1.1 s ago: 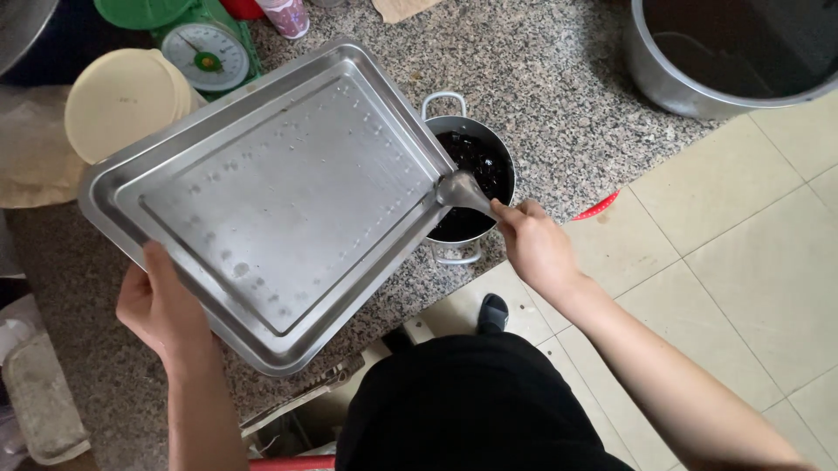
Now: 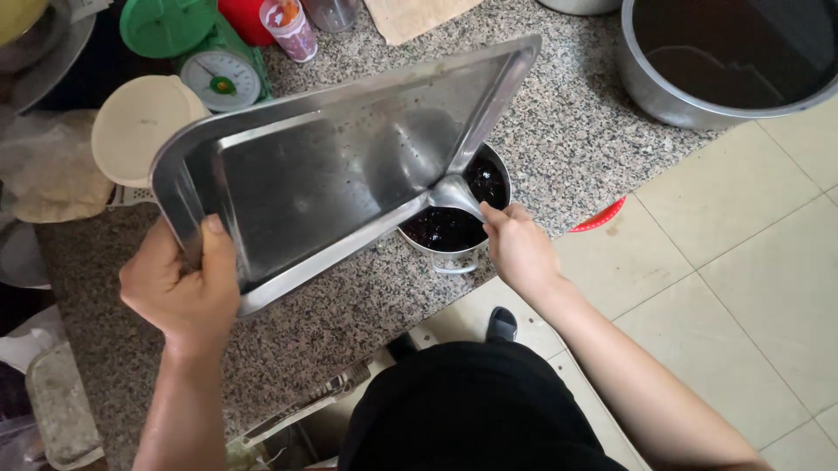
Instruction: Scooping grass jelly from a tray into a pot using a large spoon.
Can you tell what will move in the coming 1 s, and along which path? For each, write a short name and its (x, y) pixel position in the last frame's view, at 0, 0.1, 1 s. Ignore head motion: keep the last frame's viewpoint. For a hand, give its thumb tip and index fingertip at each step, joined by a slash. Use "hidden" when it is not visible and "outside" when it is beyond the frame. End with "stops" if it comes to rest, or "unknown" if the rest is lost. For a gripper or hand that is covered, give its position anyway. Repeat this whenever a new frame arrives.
rectangular metal tray: (334, 170) (335, 168) (212, 264)
left hand: (209, 221)/(211, 225) (208, 222)/(207, 227) (137, 397)/(148, 398)
right hand: (493, 230)/(488, 208) (493, 229)/(490, 210) (487, 228)/(476, 226)

